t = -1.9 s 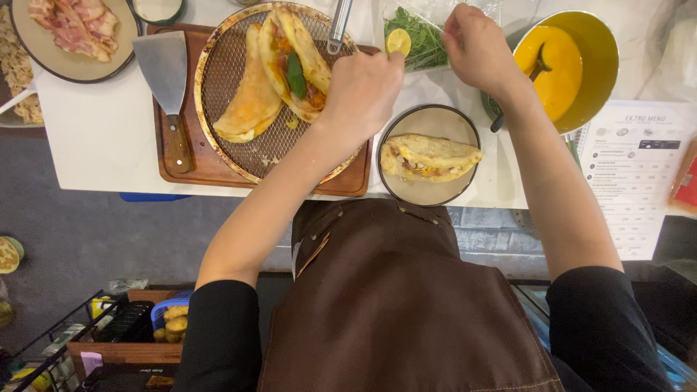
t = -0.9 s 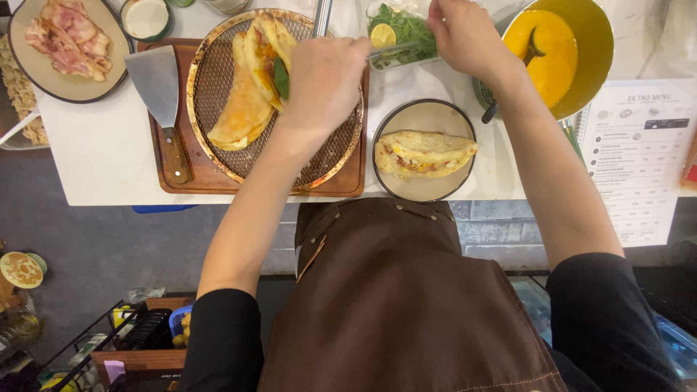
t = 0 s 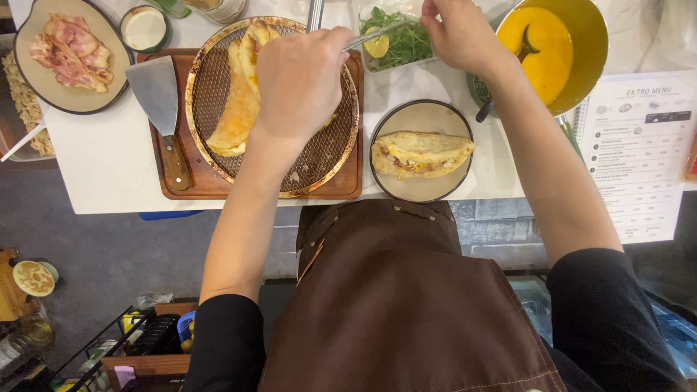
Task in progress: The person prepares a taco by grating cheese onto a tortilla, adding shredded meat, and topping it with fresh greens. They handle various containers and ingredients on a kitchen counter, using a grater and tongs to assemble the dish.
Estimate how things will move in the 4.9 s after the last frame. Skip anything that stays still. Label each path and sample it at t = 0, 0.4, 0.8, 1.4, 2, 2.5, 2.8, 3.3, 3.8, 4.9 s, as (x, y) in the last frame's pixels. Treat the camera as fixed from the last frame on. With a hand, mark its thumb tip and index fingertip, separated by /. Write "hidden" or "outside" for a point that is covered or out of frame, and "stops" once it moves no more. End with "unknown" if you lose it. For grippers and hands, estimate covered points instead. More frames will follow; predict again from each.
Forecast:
metal tongs: (365, 38) (393, 38) (390, 39) (354, 26) (333, 8) (309, 34) (301, 43) (294, 73) (353, 169) (383, 173)
large bunch of arugula: hidden hidden hidden hidden hidden hidden hidden hidden (467, 145) (455, 171)
clear plastic container of greens: (397, 37) (398, 34) (399, 34) (404, 33) (424, 53) stops
left hand: (343, 54)/(346, 45) (362, 59)/(369, 44) (359, 53)/(364, 46) (328, 38)/(332, 24) (315, 25)/(319, 0) (304, 48)/(311, 25) (286, 61)/(303, 32) (276, 92)/(295, 67) (291, 197)/(303, 171) (351, 182)/(364, 166)
right hand: (428, 21)/(430, 14) (426, 20)/(429, 16) (426, 19)/(430, 16) (447, 17)/(441, 1) (471, 61)/(471, 51) (463, 175)/(466, 168) (472, 164)/(477, 157) (455, 168)/(454, 162) (450, 154)/(451, 145) (450, 128)/(448, 127)

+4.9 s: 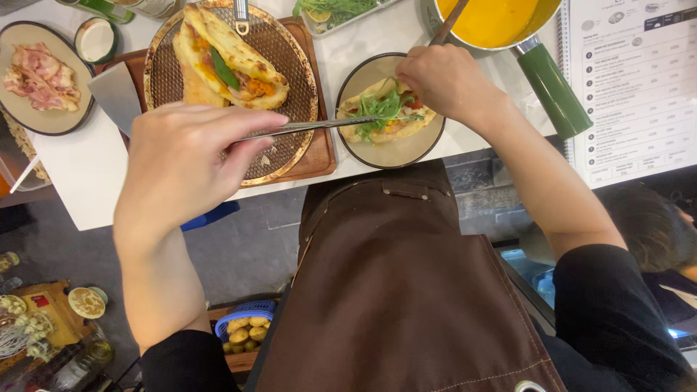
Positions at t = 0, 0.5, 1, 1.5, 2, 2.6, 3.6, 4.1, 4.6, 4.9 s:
metal tongs: (305, 126) (367, 113) (325, 117) (275, 4) outside outside outside outside outside outside
large bunch of arugula: (383, 111) (390, 106) (385, 92) outside hidden hidden hidden hidden hidden hidden
left hand: (272, 142)/(279, 122) (325, 139)/(339, 116) (262, 138)/(281, 120) (248, 22)/(247, 9) (234, 2)/outside (247, 10)/outside outside outside outside outside

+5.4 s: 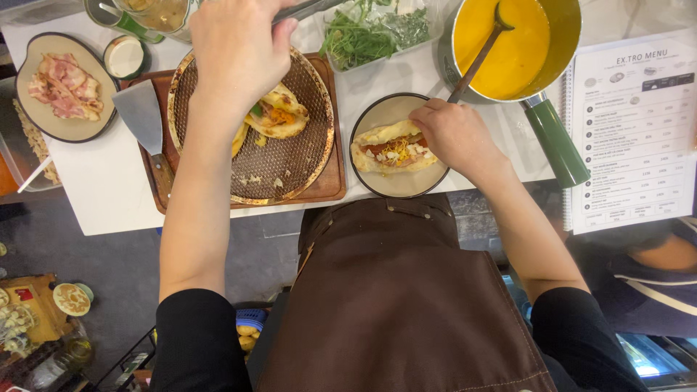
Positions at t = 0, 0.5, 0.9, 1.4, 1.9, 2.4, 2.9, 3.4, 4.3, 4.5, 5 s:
metal tongs: (307, 9) (321, 31) (307, 27) (275, 108) (356, 172) (366, 158) (378, 155) (357, 171) (328, 129) (303, 94) (331, 3)
small bunch of arugula: hidden hidden hidden (363, 63) (407, 150) (413, 147) (415, 147) (401, 148) (409, 85) (406, 45) outside
left hand: (287, 26)/(291, 5) (302, 45)/(291, 37) (284, 40)/(287, 25) (240, 133)/(243, 109) (332, 189)/(336, 178) (327, 183)/(337, 164) (347, 181)/(356, 160) (324, 198)/(328, 180) (269, 170)/(273, 150) (260, 133)/(256, 116) (322, 19)/(318, 4)

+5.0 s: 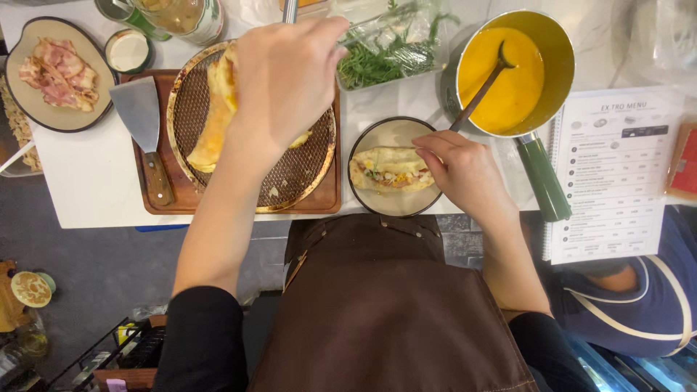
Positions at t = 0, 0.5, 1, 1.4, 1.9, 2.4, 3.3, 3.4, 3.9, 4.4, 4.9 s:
metal tongs: (351, 37) (332, 25) (313, 63) (302, 72) (282, 99) (360, 200) (340, 181) (343, 182) (352, 190) (394, 180) (337, 180)
thin arugula sprig: hidden hidden hidden hidden (348, 51) (400, 182) (392, 165) (392, 165) (398, 168) (401, 163) (396, 166)
left hand: (340, 49)/(338, 36) (310, 50)/(312, 20) (292, 82)/(283, 78) (281, 88)/(281, 79) (251, 128)/(248, 108) (337, 216)/(340, 203) (325, 198)/(318, 187) (329, 197)/(323, 187) (323, 211)/(323, 199) (361, 200)/(377, 179) (319, 200)/(321, 183)
right hand: (423, 152)/(418, 141) (411, 153)/(408, 141) (414, 158)/(411, 146) (417, 177)/(415, 158) (416, 175)/(417, 161) (418, 151)/(419, 145) stops

